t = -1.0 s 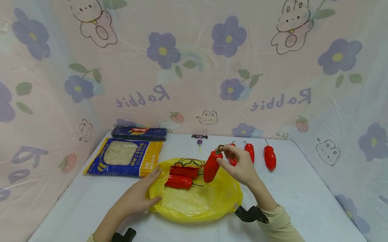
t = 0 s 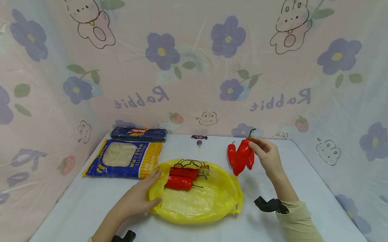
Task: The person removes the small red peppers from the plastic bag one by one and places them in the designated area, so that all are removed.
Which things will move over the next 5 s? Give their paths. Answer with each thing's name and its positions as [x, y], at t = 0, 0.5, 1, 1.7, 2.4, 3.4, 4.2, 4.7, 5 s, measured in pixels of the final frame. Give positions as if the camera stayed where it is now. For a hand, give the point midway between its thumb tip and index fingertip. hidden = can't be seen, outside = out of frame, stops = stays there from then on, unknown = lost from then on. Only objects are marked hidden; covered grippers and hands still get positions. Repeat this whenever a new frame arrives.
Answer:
red pepper: [242, 157] [260, 156] [280, 159] [290, 163] [293, 163] stops
right hand: [251, 141] [270, 141] [289, 143] [297, 149] [300, 151] [298, 159] [301, 157] [280, 146] [252, 151]

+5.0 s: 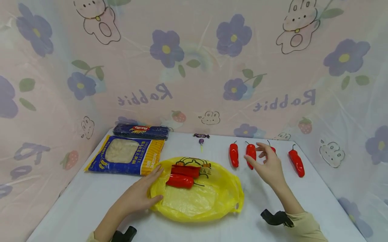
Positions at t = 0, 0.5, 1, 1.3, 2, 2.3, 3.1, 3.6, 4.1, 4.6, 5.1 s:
red pepper: [181, 181] [181, 181] [181, 181] [181, 181] [181, 182] [180, 183] [180, 182] [190, 179] [197, 176] [221, 161] [251, 157]
right hand: [254, 151] [211, 163] [192, 175] [188, 181] [190, 185] [189, 187] [191, 183] [197, 175] [205, 168] [233, 149] [265, 145]

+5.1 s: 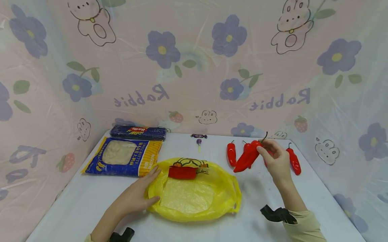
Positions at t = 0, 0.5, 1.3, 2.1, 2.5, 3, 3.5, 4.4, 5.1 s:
red pepper: [248, 156] [253, 171] [243, 182] [248, 182] stops
right hand: [262, 144] [261, 156] [244, 168] [247, 169] [247, 171] [248, 169] [239, 160] [189, 174] [189, 176]

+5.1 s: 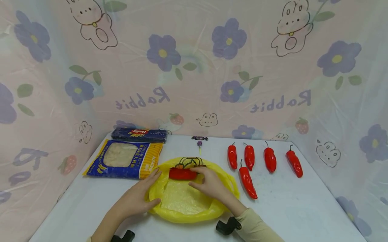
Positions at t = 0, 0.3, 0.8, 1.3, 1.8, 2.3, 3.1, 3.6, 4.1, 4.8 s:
red pepper: [183, 175] [185, 175] [185, 176] [185, 177] [184, 174] [185, 174] [195, 171] [200, 166] [201, 165] [223, 164]
right hand: [190, 178] [193, 179] [197, 180] [197, 180] [196, 177] [196, 174] [206, 163] [209, 157] [211, 156] [233, 152]

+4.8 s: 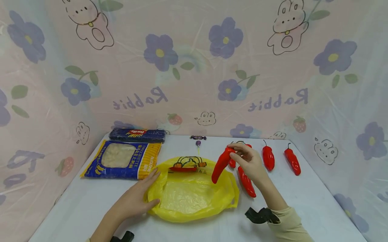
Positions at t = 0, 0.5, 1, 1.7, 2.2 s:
red pepper: [222, 163] [249, 169] [265, 181] [260, 181] [260, 181]
right hand: [232, 151] [259, 154] [268, 164] [261, 166] [260, 167]

